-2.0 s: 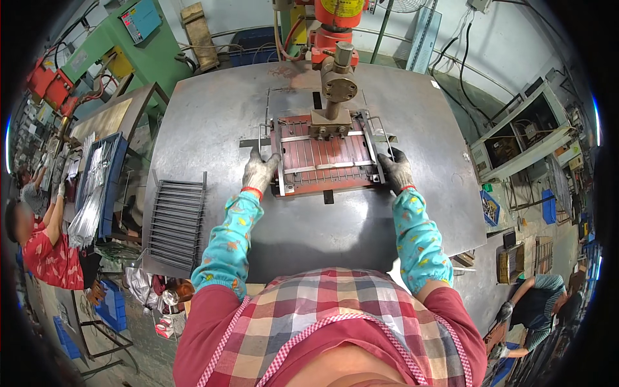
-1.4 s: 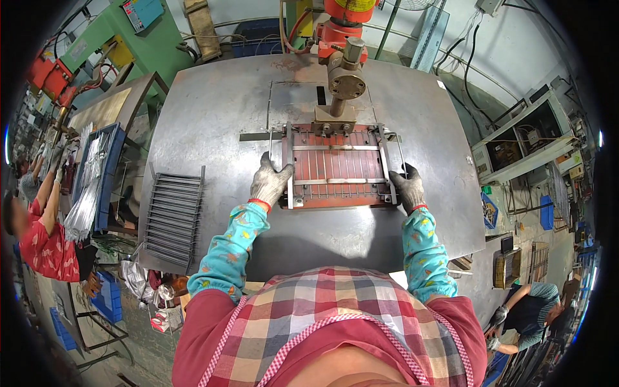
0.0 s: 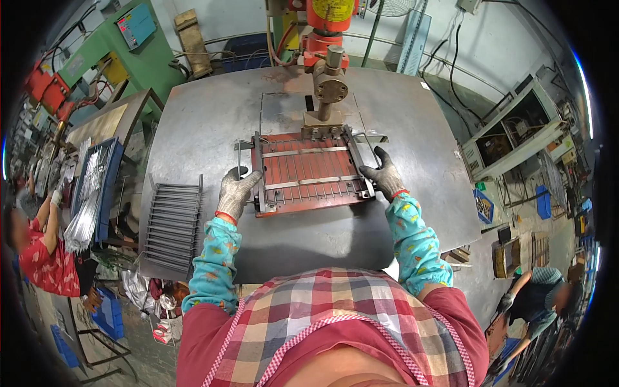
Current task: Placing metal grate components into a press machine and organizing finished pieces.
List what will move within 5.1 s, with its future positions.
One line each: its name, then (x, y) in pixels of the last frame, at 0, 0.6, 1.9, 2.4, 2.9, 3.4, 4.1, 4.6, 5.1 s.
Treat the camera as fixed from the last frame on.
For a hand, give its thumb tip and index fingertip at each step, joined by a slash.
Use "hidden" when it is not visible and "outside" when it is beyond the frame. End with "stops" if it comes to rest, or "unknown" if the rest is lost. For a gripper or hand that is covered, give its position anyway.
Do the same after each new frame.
red welding jig with handles: (309, 171) (318, 206) (322, 201) (324, 196) (326, 195) (324, 198) (326, 238) (407, 331) (404, 332)
ladder-shaped metal clamp frame: (309, 167) (345, 196) (444, 196) stops
welded wire grate: (309, 171) (320, 204) (203, 203) (174, 224) (174, 220) (175, 226) hidden hidden hidden
left hand: (258, 178)/(245, 176) (268, 175)/(258, 169) (178, 240)/(181, 230) (158, 256)/(162, 254) (156, 255)/(165, 251) (165, 259)/(164, 266) (249, 220)/(255, 221) (405, 294)/(396, 298) (413, 299)/(404, 297)
right hand: (360, 169)/(375, 153) (400, 196)/(402, 177) (387, 195)/(390, 184) (387, 191)/(392, 179) (389, 190)/(394, 178) (388, 192)/(393, 180) (381, 259)/(386, 255) (407, 357)/(407, 354) outside

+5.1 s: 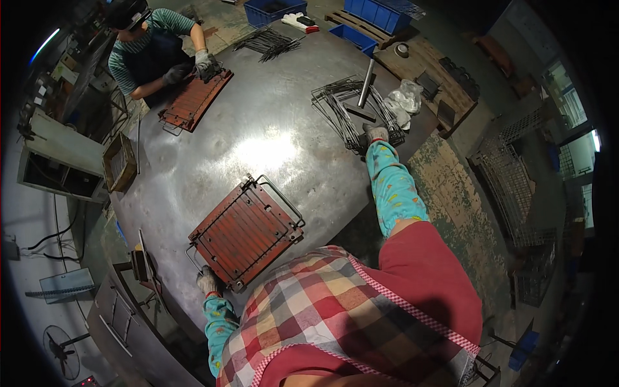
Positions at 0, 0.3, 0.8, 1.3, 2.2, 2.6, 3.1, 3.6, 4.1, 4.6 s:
red welding jig with handles: (246, 233) (245, 233) (245, 232) (243, 236) (216, 254) (222, 248) (220, 238) (200, 222) (219, 158) (136, 189)
red welding jig with handles: (195, 100) (195, 100) (195, 100) (195, 100) (195, 100) (195, 100) (195, 100) (195, 100) (184, 187) (217, 245)
welded wire grate: hidden hidden hidden hidden (166, 175) (166, 175) (166, 175) (166, 175) (169, 197) (201, 262)
rectangular wire frame: hidden (346, 108) (352, 73) (206, 184) (196, 269) (206, 258) (203, 246) (185, 226) (203, 167) (116, 217)
left hand: (204, 266)/(209, 273) (206, 269)/(209, 276) (207, 266)/(209, 271) (214, 267)/(214, 271) (221, 258)/(214, 269) (222, 258)/(215, 268) (223, 258)/(218, 269) (163, 232)/(181, 232) (176, 226)/(185, 231) (206, 289)/(215, 289)
right hand: (364, 127)/(371, 131) (368, 111)/(362, 114) (385, 84)/(384, 92) (282, 153)/(277, 153) (268, 222)/(268, 224) (279, 194)/(286, 172) (260, 185)/(266, 157) (226, 275)/(229, 270) (266, 192)/(264, 177) (128, 291)/(126, 271)

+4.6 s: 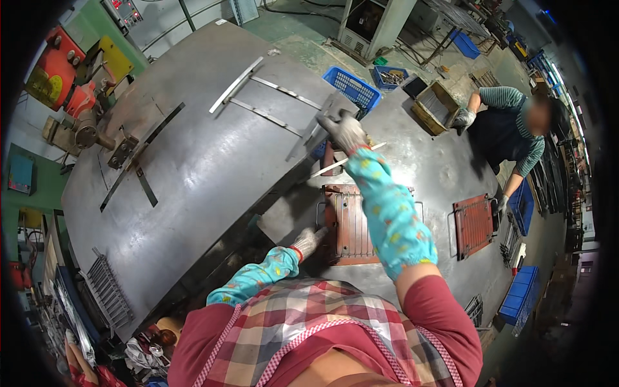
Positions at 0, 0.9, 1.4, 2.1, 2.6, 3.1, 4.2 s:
red welding jig with handles: (360, 224) (349, 233) (345, 230) (275, 210) (157, 185) (170, 165) (147, 191)
ladder-shaped metal clamp frame: (274, 106) (356, 236) (349, 231) (269, 215) (161, 177) (169, 161) (151, 186)
welded wire grate: (360, 224) (350, 234) (346, 231) (273, 212) (153, 185) (165, 165) (143, 190)
left hand: (327, 228)/(320, 231) (308, 225)/(292, 219) (303, 225)/(286, 217) (219, 230)/(212, 230) (132, 211)/(135, 217) (138, 192)/(140, 198) (121, 217)/(125, 222)
right hand: (323, 127)/(343, 121) (387, 249)/(392, 245) (387, 236)/(405, 223) (341, 194)/(353, 183) (187, 140)/(202, 130) (197, 119)/(209, 112) (173, 146)/(187, 133)

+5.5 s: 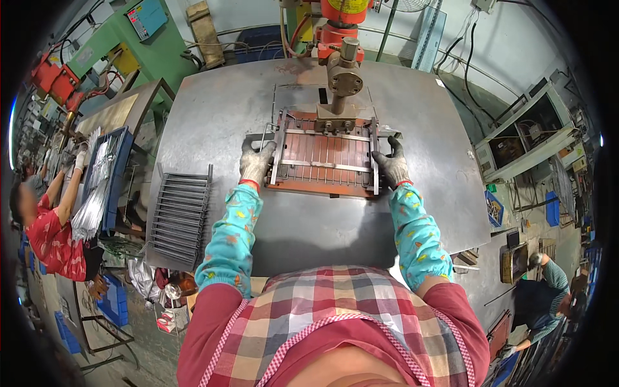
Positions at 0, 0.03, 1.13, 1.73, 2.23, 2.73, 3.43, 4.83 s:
red welding jig with handles: (324, 154) (325, 156) (354, 165) (318, 169) (326, 194) (329, 201) (328, 203) (334, 192)
ladder-shaped metal clamp frame: (325, 150) (326, 152) (352, 160) (315, 160) (324, 191) (444, 177) (453, 200) (453, 200)
welded wire grate: (324, 153) (325, 155) (354, 164) (317, 166) (326, 193) (329, 198) (327, 201) (187, 208)
left hand: (271, 146)/(247, 137) (274, 148)/(251, 140) (308, 160)/(284, 146) (269, 159)/(252, 150) (272, 191)/(258, 182) (275, 158)/(267, 161) (277, 158)/(269, 160) (158, 237)/(164, 241)
right hand: (374, 154)/(391, 139) (375, 156)/(393, 140) (397, 150)/(410, 144) (362, 152)/(381, 140) (371, 186)/(378, 170) (479, 201)/(483, 191) (387, 175)/(392, 164) (393, 171)/(393, 165)

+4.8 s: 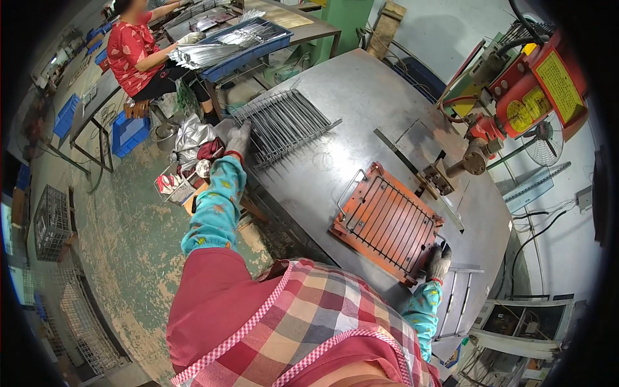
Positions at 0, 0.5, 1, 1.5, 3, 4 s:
red welding jig with handles: (389, 223) (386, 224) (401, 242) (400, 314) (355, 369) (342, 374)
left hand: (246, 120)/(243, 128) (247, 125)/(238, 129) (352, 191)/(351, 197) (406, 240)/(400, 242) (394, 332)/(390, 322) (378, 340)/(375, 329)
right hand: (439, 246)/(441, 244) (439, 248)/(441, 244) (423, 256)/(424, 256) (375, 336)/(371, 338) outside outside

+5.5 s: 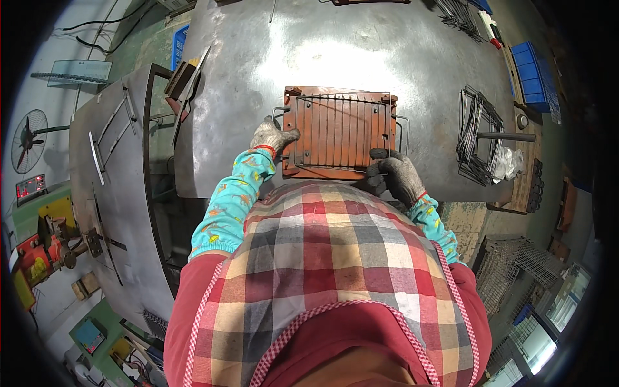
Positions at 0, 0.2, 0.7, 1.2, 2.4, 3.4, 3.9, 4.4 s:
red welding jig with handles: (339, 134) (340, 133) (337, 129) (340, 112) (434, 72) stops
ladder-shaped metal clamp frame: (113, 133) (113, 133) (113, 133) (113, 133) (184, 102) (381, 132) (378, 131) (371, 131)
rectangular wire frame: (339, 133) (341, 133) (337, 128) (340, 110) (434, 71) stops
left hand: (296, 134)/(273, 128) (295, 134)/(273, 127) (295, 129)/(272, 125) (268, 145)/(271, 147) (227, 116)/(223, 119) (316, 131)/(318, 141) stops
right hand: (384, 163)/(375, 153) (388, 154)/(392, 141) (387, 128)/(410, 116) (285, 141)/(294, 131) (297, 104)/(296, 109) (408, 148)/(403, 150) (409, 143)/(409, 145) (505, 114)/(504, 124)

